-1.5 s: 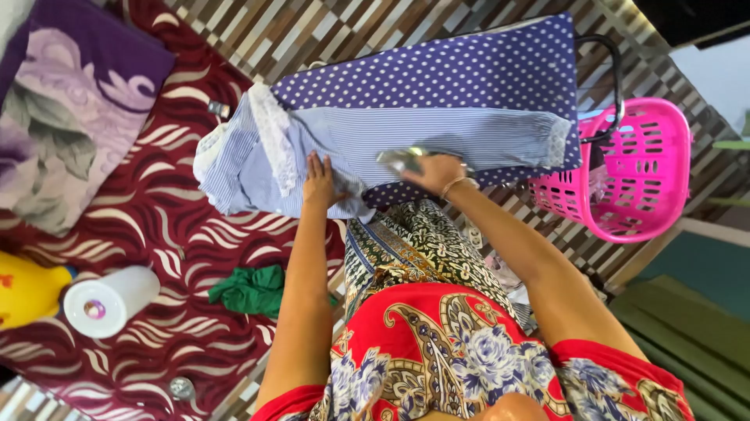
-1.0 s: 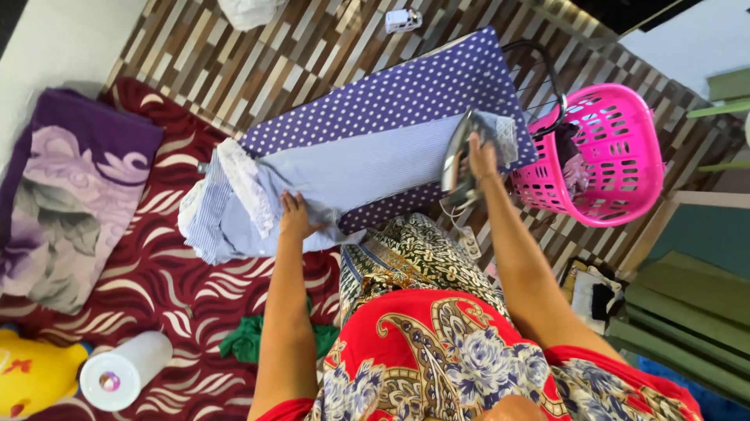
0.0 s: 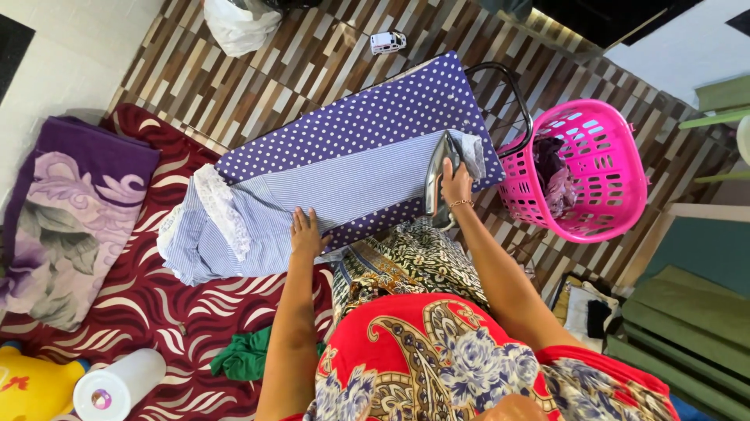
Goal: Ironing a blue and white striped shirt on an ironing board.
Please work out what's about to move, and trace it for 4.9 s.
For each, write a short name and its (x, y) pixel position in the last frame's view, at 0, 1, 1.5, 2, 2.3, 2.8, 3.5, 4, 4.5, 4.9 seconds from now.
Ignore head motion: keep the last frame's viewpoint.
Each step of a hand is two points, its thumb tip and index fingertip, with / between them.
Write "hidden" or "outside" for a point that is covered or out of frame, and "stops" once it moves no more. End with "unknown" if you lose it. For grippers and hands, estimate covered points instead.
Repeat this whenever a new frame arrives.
silver and grey clothes iron: (442, 177) (484, 154) (504, 160) (448, 177) (445, 150) (449, 158) (436, 151) (390, 163) (373, 150) (324, 149)
left hand: (332, 236)/(309, 205) (335, 236)/(313, 203) (335, 235)/(312, 203) (335, 232)/(312, 200) (337, 230)/(314, 198) (338, 232)/(316, 200) (343, 231)/(319, 198) (341, 227)/(316, 196) (346, 224)/(318, 196) (340, 230)/(308, 205)
right hand: (445, 155)/(448, 164) (490, 126)/(498, 136) (511, 134)/(523, 140) (456, 156)/(461, 162) (450, 126)/(457, 134) (454, 136)/(459, 140) (434, 130)/(442, 140) (375, 173)/(400, 162) (354, 163)/(369, 142) (304, 161)/(323, 145)

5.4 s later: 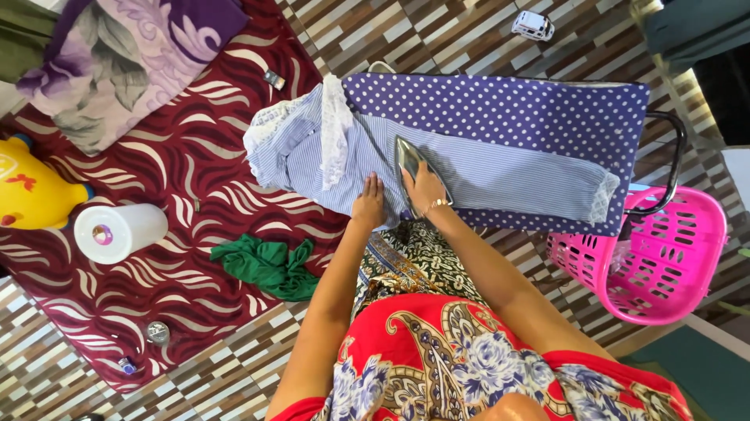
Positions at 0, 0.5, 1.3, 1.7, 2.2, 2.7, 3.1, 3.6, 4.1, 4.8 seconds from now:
silver and grey clothes iron: (417, 171) (419, 156) (507, 215) (452, 216) (412, 174) (552, 207) (520, 204) (515, 201) (458, 203) (380, 183)
blue and white striped shirt with lace: (381, 158) (381, 158) (389, 173) (382, 180) (384, 184) (384, 184) (401, 176) (389, 189) (379, 185) (384, 191)
left hand: (383, 209)/(379, 175) (381, 204)/(380, 173) (383, 134)/(384, 119) (369, 136)/(372, 120) (377, 197)/(362, 168) (367, 200)/(351, 170) (357, 187)/(328, 172) (341, 219)/(322, 215) (344, 170)/(309, 164) (333, 161)/(322, 163)
right hand: (401, 168)/(419, 161) (404, 156)/(423, 148) (487, 231)/(509, 229) (430, 230)/(449, 219) (395, 173)/(413, 161) (565, 189)/(585, 193) (525, 187)/(537, 188) (522, 186)/(532, 190) (460, 184)/(452, 199) (367, 179)/(382, 174)

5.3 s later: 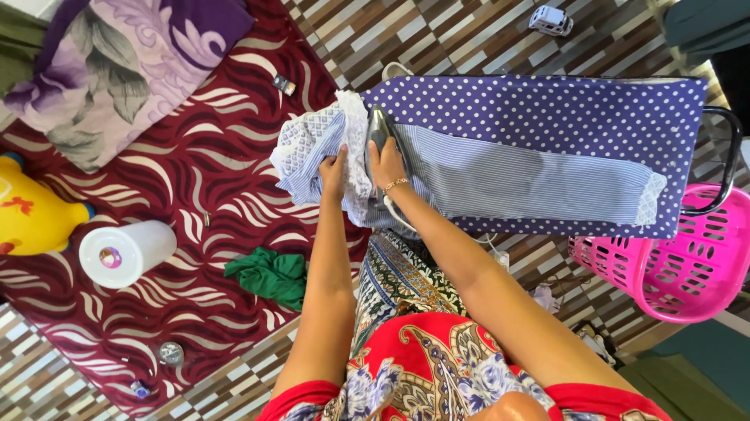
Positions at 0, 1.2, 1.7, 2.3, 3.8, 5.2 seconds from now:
silver and grey clothes iron: (382, 150) (498, 169) (590, 206) (642, 210) (700, 214) (578, 200)
blue and white striped shirt with lace: (410, 170) (404, 169) (393, 173) (367, 178) outside (390, 141)
left hand: (343, 143)/(344, 160) (334, 139)/(338, 154) (330, 149)/(301, 154) (363, 198)/(356, 174) unknown
right hand: (371, 138)/(386, 139) (487, 159)/(497, 164) (586, 181)/(583, 188) (640, 181)/(655, 182) (664, 63)/(669, 62) (568, 202)/(583, 201)

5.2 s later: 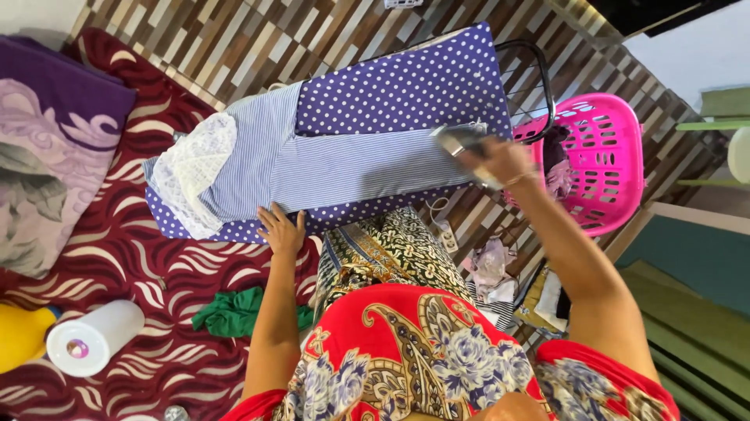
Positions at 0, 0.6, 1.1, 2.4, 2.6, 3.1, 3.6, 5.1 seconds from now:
silver and grey clothes iron: (469, 153) (472, 166) (498, 181) (378, 150) (336, 143) (331, 126) (342, 133) (339, 175)
left hand: (303, 210)/(269, 199) (307, 216)/(272, 200) (311, 216)/(276, 193) (303, 213)/(267, 189) (305, 215)/(271, 190) (308, 218)/(277, 186) (306, 222)/(274, 186) (276, 223)/(266, 196)
right hand: (465, 158)/(484, 151) (465, 162)/(485, 157) (490, 167)/(512, 177) (370, 150)/(385, 142) (323, 165)/(334, 146) (319, 129)/(342, 111) (333, 134)/(359, 125) (329, 178)/(349, 164)

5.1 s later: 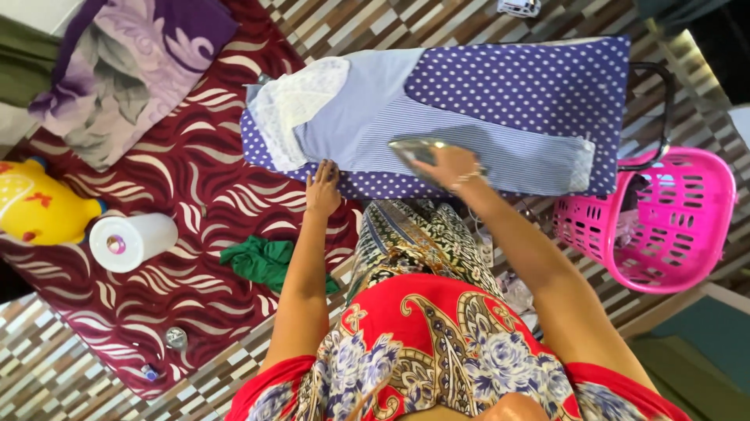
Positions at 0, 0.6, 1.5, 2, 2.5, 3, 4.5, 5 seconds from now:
silver and grey clothes iron: (430, 159) (398, 157) (509, 185) (531, 205) (520, 168) (580, 172) (389, 108) (447, 110)
left hand: (338, 189)/(337, 161) (346, 187)/(343, 157) (335, 188)/(326, 161) (334, 186)/(326, 160) (340, 190)/(327, 154) (340, 190)/(327, 155) (330, 172)/(341, 154) (331, 175)/(337, 154)
right hand: (413, 160)/(432, 152) (388, 176)/(408, 161) (484, 198)/(508, 195) (507, 214)/(525, 202) (501, 167)/(518, 169) (567, 163)/(586, 167) (396, 109)/(403, 114) (449, 112)/(455, 119)

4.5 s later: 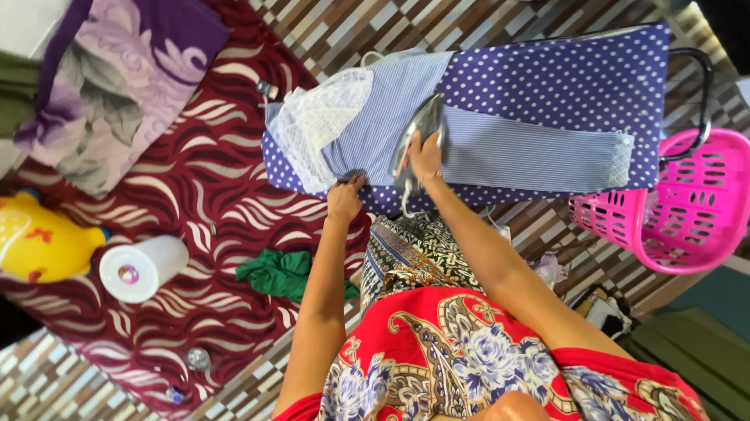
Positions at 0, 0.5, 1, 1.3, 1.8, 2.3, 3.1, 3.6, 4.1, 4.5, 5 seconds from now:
silver and grey clothes iron: (422, 140) (499, 140) (578, 197) (591, 204) (650, 208) (673, 186) (701, 220) stops
blue and white striped shirt with lace: (398, 131) (405, 133) (398, 140) (401, 143) (387, 145) (378, 146) (416, 155) (420, 146) (439, 142) (429, 142) (353, 239)
left hand: (355, 196)/(364, 176) (357, 199)/(360, 176) (345, 198)/(350, 178) (346, 194)/(353, 178) (344, 194)/(345, 180) (350, 182)/(348, 169) (450, 208)/(451, 194) (461, 202)/(465, 201) (367, 184)/(377, 161) (354, 160)/(358, 145) (280, 319)/(250, 281)
right hand: (418, 128)/(425, 131) (475, 126)/(481, 132) (544, 160)/(551, 166) (548, 161)/(562, 164) (602, 159)/(615, 160) (658, 156)/(683, 146) (499, 192)/(494, 190) (476, 189)/(476, 181) (542, 175)/(558, 164) (475, 179)/(487, 158) (513, 238)/(498, 207)

